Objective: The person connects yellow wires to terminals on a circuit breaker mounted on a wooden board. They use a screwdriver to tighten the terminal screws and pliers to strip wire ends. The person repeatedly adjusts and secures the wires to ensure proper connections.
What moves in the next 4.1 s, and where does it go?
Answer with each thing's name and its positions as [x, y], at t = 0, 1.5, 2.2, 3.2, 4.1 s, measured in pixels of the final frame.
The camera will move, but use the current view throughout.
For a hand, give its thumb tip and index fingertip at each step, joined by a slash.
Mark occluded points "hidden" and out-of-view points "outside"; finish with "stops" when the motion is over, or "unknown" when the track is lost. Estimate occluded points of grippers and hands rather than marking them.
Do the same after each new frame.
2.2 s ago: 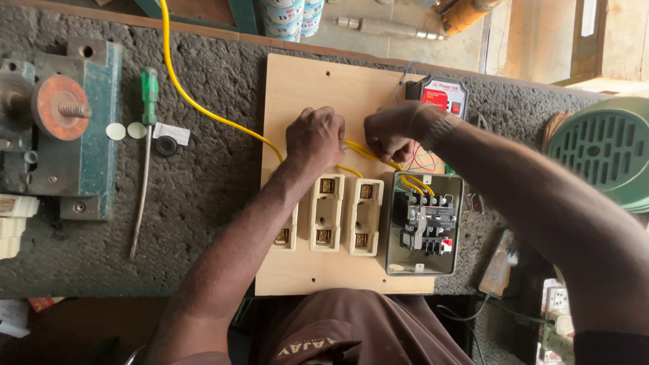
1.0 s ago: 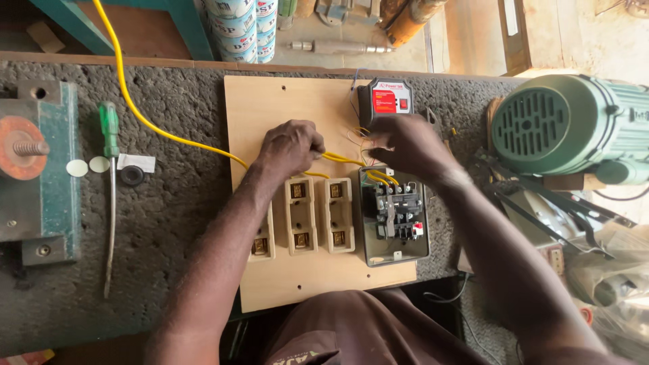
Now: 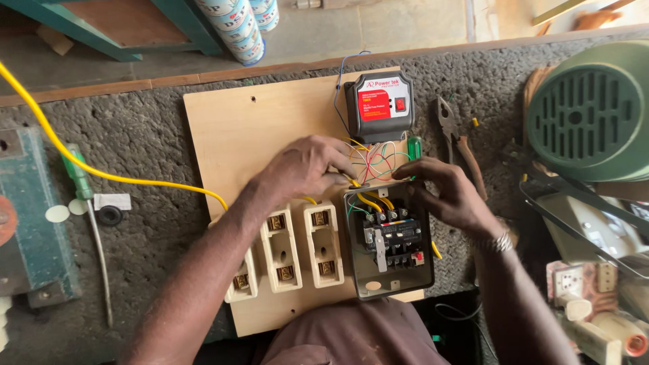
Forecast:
long yellow wire: [71, 158] [71, 158] [304, 137] [302, 137] [234, 141]
pair of short yellow wires: [347, 179] [309, 180] stops
left hand: [344, 184]/[353, 175] [343, 153]/[344, 142] [256, 151]/[260, 148] [284, 138]/[288, 116] [291, 158]/[297, 142]
right hand: [409, 191]/[398, 175] [417, 208]/[408, 194] [348, 228]/[338, 198] [405, 127]/[409, 124] [371, 185]/[368, 177]

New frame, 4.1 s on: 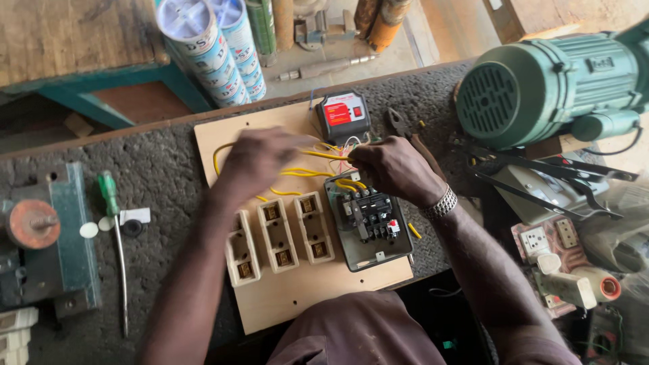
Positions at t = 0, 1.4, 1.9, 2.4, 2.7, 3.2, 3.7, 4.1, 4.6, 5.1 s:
long yellow wire: [253, 145] [251, 138] [257, 131] [259, 130] [258, 134] [251, 140] [256, 138] [258, 138] [267, 140] [266, 139]
left hand: [296, 155]/[300, 144] [315, 162]/[314, 155] [315, 155]/[320, 152] [307, 152]/[325, 153] [307, 161]/[326, 159] [317, 166]/[324, 165] [317, 158]/[318, 161] [312, 159]/[319, 159] [319, 156]/[322, 157] [318, 158]/[326, 163]
right hand: [361, 168]/[357, 162] [330, 157]/[344, 171] [327, 168]/[346, 172] [335, 156]/[340, 171] [340, 151]/[339, 159] [355, 169]/[347, 163] [354, 191]/[344, 175] [349, 194]/[345, 176] [348, 187]/[346, 182] [339, 177]/[344, 177]

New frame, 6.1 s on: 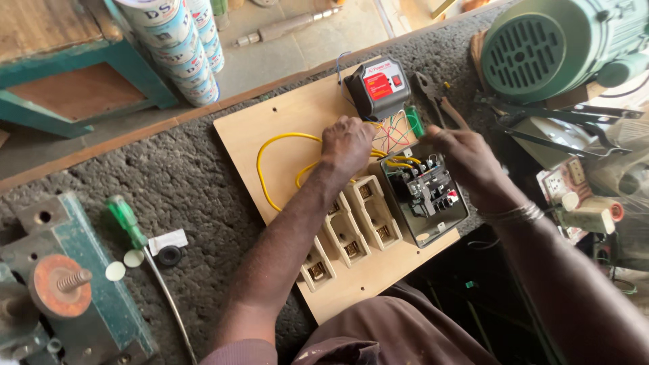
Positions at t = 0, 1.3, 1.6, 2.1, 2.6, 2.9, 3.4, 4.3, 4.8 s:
right hand: [427, 131]/[419, 143] [406, 157]/[401, 178] [420, 141]/[389, 164] [424, 154]/[393, 156] [434, 134]/[401, 138] [405, 143]/[406, 176] [385, 151]/[420, 176] [397, 149]/[404, 144] [403, 155]/[383, 149]

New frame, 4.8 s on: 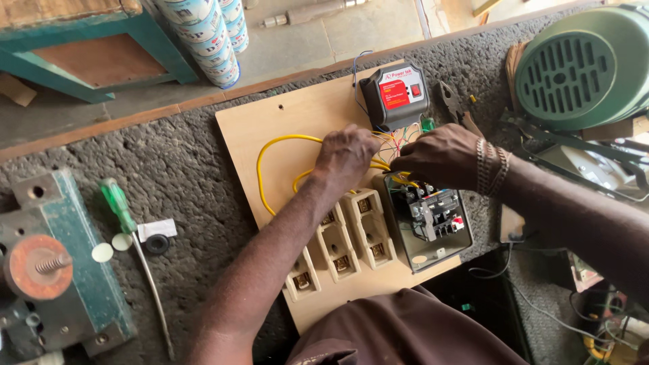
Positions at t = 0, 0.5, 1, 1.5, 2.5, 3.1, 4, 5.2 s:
green-handled screwdriver with yellow shaft: [428, 127] [428, 127] [428, 127] [428, 127] [428, 127] [428, 127] [426, 143] [498, 102]
right hand: [411, 181]/[392, 170] [406, 172]/[397, 166] [436, 179]/[429, 171] [414, 177]/[408, 165] [396, 138]/[402, 154] [381, 171]/[408, 144] [438, 167]/[444, 166] [503, 103]/[486, 110]

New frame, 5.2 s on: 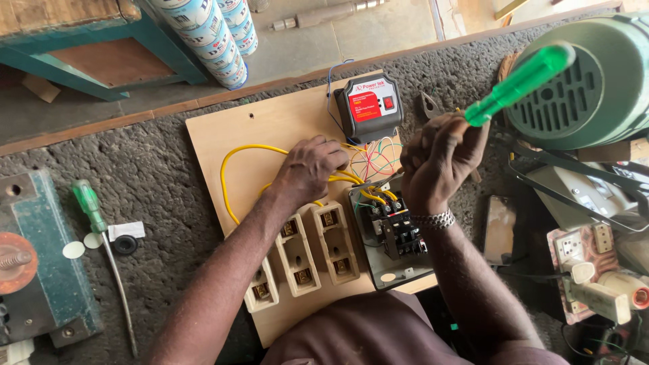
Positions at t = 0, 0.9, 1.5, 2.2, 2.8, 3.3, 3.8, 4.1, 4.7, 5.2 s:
long yellow wire: [256, 146] [257, 145] [258, 144] [255, 145] [248, 150] [244, 156] [245, 155] [246, 156] [245, 152] [258, 145]
green-handled screwdriver with yellow shaft: [472, 118] [483, 116] [504, 170] [484, 181] [477, 160] [505, 196] [517, 211] [507, 202] [480, 201] [479, 196]
left hand: [333, 166]/[341, 163] [327, 169]/[340, 162] [333, 163]/[333, 166] [317, 167]/[318, 159] [320, 173]/[314, 170] [317, 170]/[313, 171] [317, 179]/[314, 175] [318, 180]/[315, 173] [314, 178]/[312, 174] [323, 170]/[325, 168]
right hand: [463, 121]/[450, 127] [486, 113]/[464, 128] [513, 165]/[488, 166] [507, 171]/[479, 176] [494, 136]/[475, 153] [497, 186]/[469, 191] [493, 197]/[471, 198] [485, 191]/[465, 194] [485, 191]/[465, 194] [482, 183]/[465, 189]

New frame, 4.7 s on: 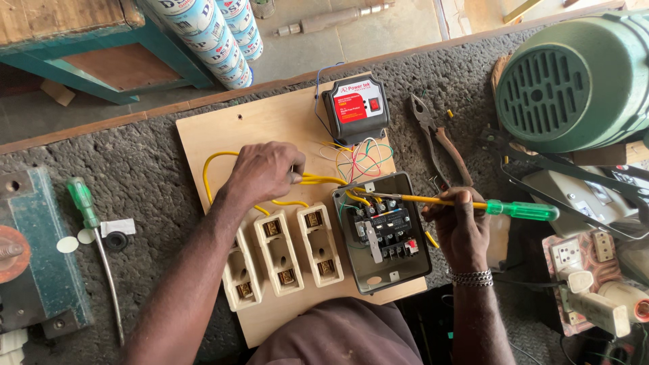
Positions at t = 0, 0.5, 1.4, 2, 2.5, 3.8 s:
long yellow wire: [227, 153] [240, 146] [242, 142] [247, 141] [257, 133] [257, 137]
green-handled screwdriver with yellow shaft: [461, 204] [462, 199] [474, 135] [419, 167] stops
left hand: [296, 179]/[294, 175] [305, 171]/[307, 170] [312, 166]/[321, 161] [322, 165]/[324, 164] [324, 155]/[335, 150] [334, 160]/[338, 160]
right hand: [468, 193]/[448, 197] [467, 186]/[449, 192] [474, 138]/[463, 157] [353, 200]/[359, 186] [348, 194]/[350, 191] [363, 185]/[368, 184]

